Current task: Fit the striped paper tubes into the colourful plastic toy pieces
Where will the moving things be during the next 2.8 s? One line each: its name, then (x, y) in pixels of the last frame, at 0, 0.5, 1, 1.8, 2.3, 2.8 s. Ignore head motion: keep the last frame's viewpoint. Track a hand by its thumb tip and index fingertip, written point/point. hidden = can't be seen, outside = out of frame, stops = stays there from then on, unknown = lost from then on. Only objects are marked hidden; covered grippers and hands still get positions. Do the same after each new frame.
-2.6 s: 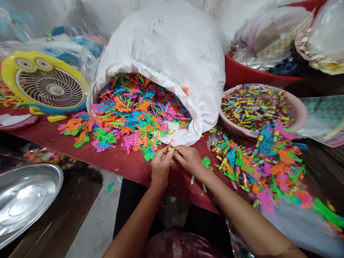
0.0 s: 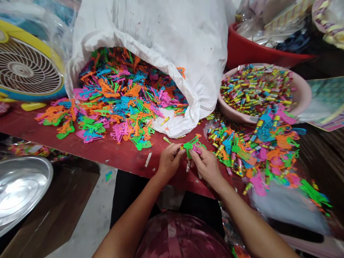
green plastic toy piece: (190, 145) (190, 145) (284, 109) hidden hidden hidden
pink plastic toy piece: (197, 149) (196, 147) (296, 111) hidden hidden hidden
yellow striped paper tube: (167, 140) (167, 140) (169, 139) (178, 147) (165, 144) (158, 142)
left hand: (185, 150)/(187, 153) (185, 151)/(187, 152) (167, 143)/(171, 139) (177, 149)/(177, 144) (168, 145)/(166, 142) (163, 144)/(161, 140)
right hand: (191, 151)/(191, 157) (190, 150)/(190, 156) (289, 110)/(285, 123) (243, 119)/(243, 110) (186, 121)/(181, 118) (154, 125)/(154, 127)

